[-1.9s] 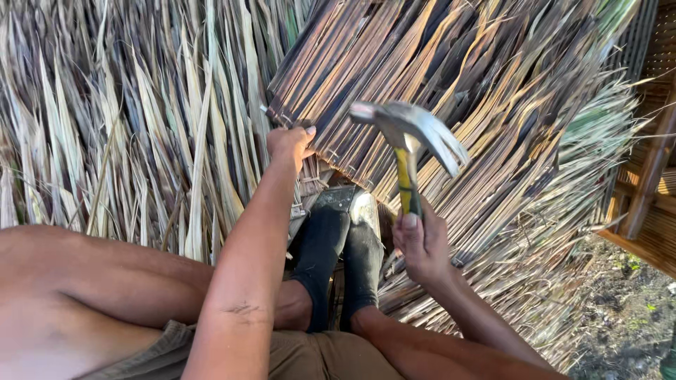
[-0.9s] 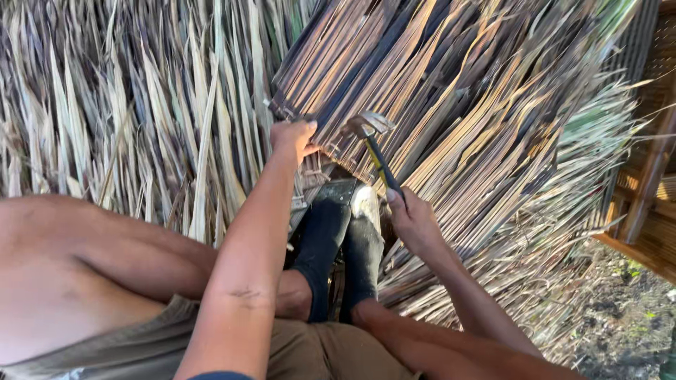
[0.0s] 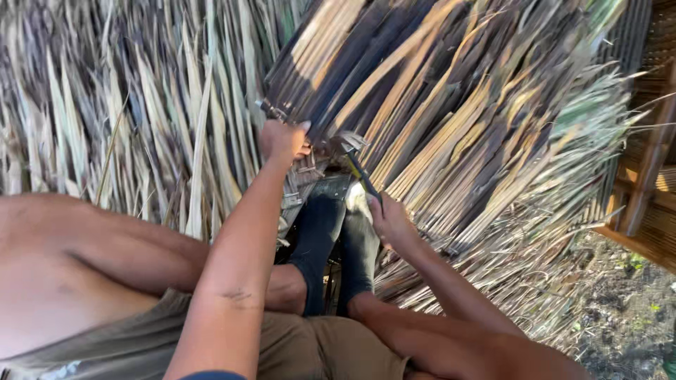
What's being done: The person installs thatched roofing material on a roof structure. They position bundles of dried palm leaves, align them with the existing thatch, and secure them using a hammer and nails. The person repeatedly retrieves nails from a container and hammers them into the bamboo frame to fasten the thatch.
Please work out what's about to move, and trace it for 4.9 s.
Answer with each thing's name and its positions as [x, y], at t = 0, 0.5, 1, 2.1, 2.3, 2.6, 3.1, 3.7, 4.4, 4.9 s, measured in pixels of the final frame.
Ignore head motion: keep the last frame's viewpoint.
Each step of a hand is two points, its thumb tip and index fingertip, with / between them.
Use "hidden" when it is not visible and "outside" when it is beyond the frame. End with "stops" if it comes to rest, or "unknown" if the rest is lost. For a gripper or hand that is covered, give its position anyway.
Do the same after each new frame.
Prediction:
claw hammer with yellow and black handle: [359, 174] [362, 172] [392, 162] [259, 180] outside outside outside [388, 149] [361, 168] [363, 168]
single brown palm thatch panel: [433, 108] [433, 101] [431, 100] [422, 87] stops
small metal nail: hidden hidden hidden hidden hidden hidden hidden [300, 152] [325, 143] [327, 143]
left hand: [310, 125]/[305, 137] [307, 128]/[306, 118] [315, 141]/[306, 126] [168, 232]/[166, 214] outside outside outside [293, 148]/[305, 141] [322, 144]/[327, 144] [320, 144]/[327, 146]
right hand: [369, 198]/[370, 216] [376, 199]/[385, 217] [395, 206]/[383, 203] [316, 226]/[385, 226] outside outside outside [412, 177]/[429, 190] [372, 199]/[377, 212] [369, 198]/[372, 209]

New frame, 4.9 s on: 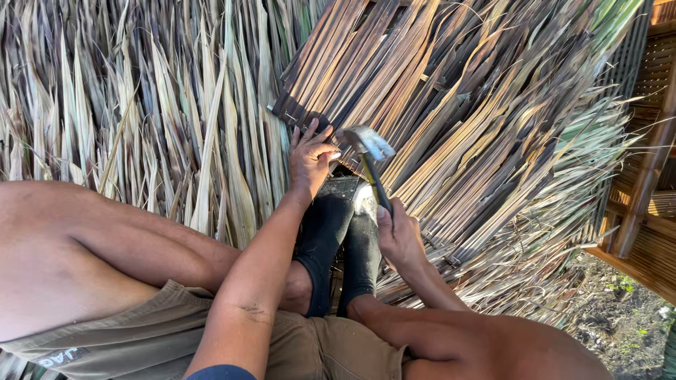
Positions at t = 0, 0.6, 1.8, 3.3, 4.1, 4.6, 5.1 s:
claw hammer with yellow and black handle: [374, 177] [355, 169] [393, 101] hidden [107, 121] outside outside
stacked bundle of palm thatch panels: outside outside outside outside [137, 282] outside hidden
left hand: [329, 152]/[336, 153] [318, 160]/[321, 139] [322, 177]/[329, 168] outside [106, 236]/outside outside unknown
right hand: [379, 208]/[380, 219] [366, 189]/[376, 201] [447, 148]/[461, 139] unknown

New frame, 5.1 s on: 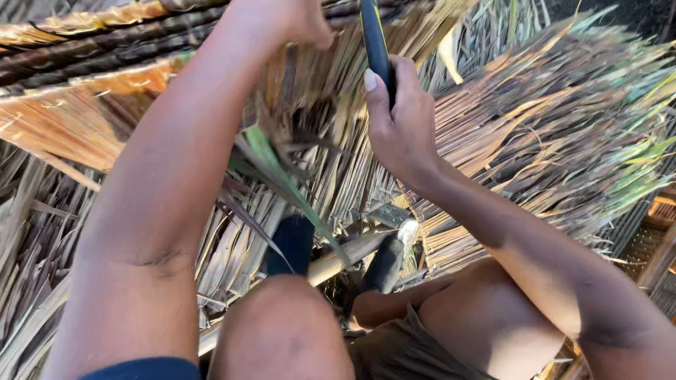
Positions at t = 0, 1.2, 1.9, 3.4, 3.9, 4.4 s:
claw hammer with yellow and black handle: [374, 37] [386, 95] [371, 130] [387, 124] [374, 132] [373, 139]
stacked bundle of palm thatch panels: hidden [250, 56] [269, 56] [286, 53] [291, 64] [290, 60]
blue tie strap: hidden [369, 63] [362, 82] [386, 72] [385, 77] [387, 81]
right hand: [371, 78]/[381, 71] [360, 107]/[366, 116] [359, 154]/[372, 136] [385, 153]/[394, 136] [370, 145]/[372, 144] [370, 150]/[372, 143]

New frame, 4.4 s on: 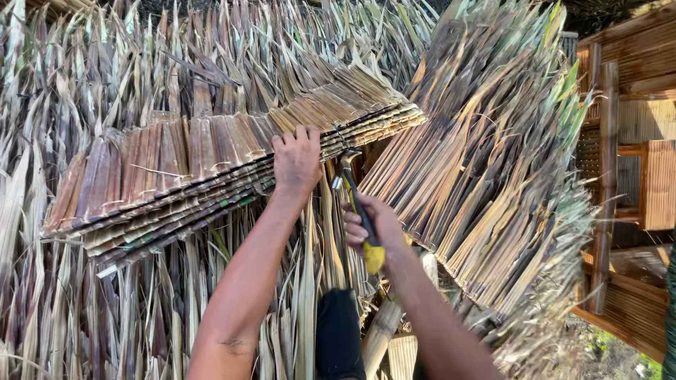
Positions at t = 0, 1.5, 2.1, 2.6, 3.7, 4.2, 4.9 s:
claw hammer with yellow and black handle: [357, 203] [365, 204] [380, 216] [388, 158] [327, 116] [458, 203] [388, 297]
stacked bundle of palm thatch panels: [232, 164] [235, 162] [230, 156] [233, 180] [131, 215] [269, 298] [230, 337]
blue tie strap: [342, 142] hidden hidden hidden [190, 248] hidden hidden
left hand: [307, 161]/[306, 129] [316, 155]/[313, 128] [305, 152]/[288, 112] [305, 187]/[296, 153] [140, 287]/[22, 271] [330, 319]/[318, 264] outside/[262, 326]
right hand: [360, 216]/[357, 207] [355, 225]/[361, 219] [391, 219]/[393, 208] [361, 168]/[360, 187] [284, 200]/[302, 190] [465, 252]/[465, 202] [434, 347]/[417, 285]

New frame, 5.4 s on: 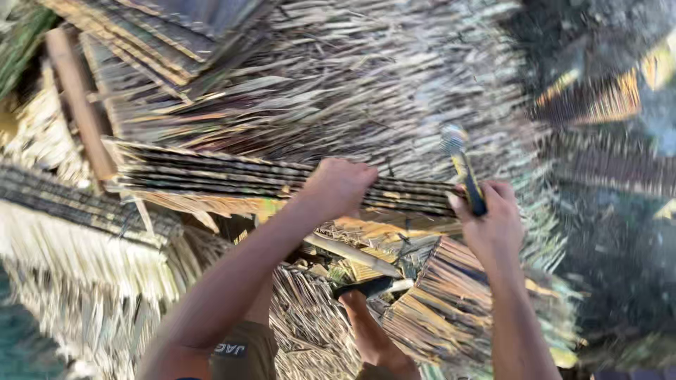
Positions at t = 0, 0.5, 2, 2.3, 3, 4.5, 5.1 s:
claw hammer with yellow and black handle: [467, 179] [273, 99] [310, 167] [391, 224] [425, 261] [474, 249] [361, 264]
stacked bundle of palm thatch panels: [290, 188] [159, 188] [166, 152] [166, 152] [166, 152] hidden hidden
left hand: [356, 214]/[366, 180] [196, 169]/[195, 143] [284, 179]/[292, 169] [335, 197]/[349, 182] [324, 202]/[345, 181] [332, 204]/[348, 183] [341, 204]/[355, 185]
right hand: [452, 201]/[463, 188] [272, 119]/[282, 106] [296, 180]/[306, 182] [379, 234]/[381, 243] [416, 276]/[418, 281] [463, 247]/[460, 250] [351, 253]/[349, 258]

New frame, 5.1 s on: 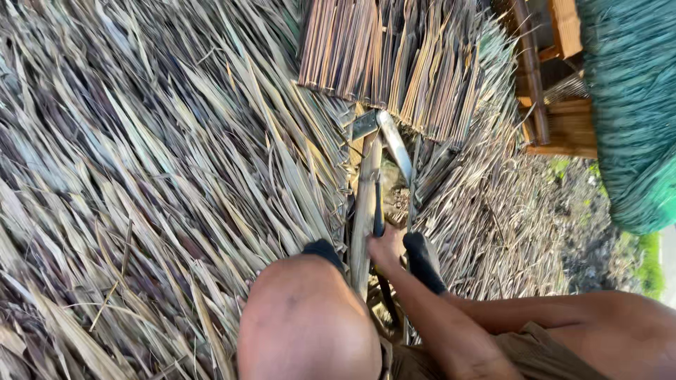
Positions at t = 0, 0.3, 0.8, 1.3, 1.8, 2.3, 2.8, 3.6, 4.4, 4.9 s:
claw hammer with yellow and black handle: [378, 209] [372, 215] [373, 219] [372, 208] [375, 210] [370, 207] [372, 198] [376, 190] [378, 202] [376, 208]
left hand: [293, 272]/[255, 260] [294, 286]/[259, 273] [293, 285]/[256, 276] [299, 281]/[259, 270] [300, 283]/[261, 271] [299, 280]/[259, 270] [296, 281]/[257, 271] [295, 278]/[258, 269] [292, 283]/[256, 273] [293, 280]/[250, 271]
right hand: [365, 230]/[373, 228] [358, 232]/[373, 221] [357, 234]/[373, 223] [357, 229]/[374, 218] [357, 231]/[378, 218] [356, 229]/[377, 216] [354, 222]/[368, 219] [354, 214]/[368, 221] [357, 221]/[369, 225] [355, 216]/[369, 221]

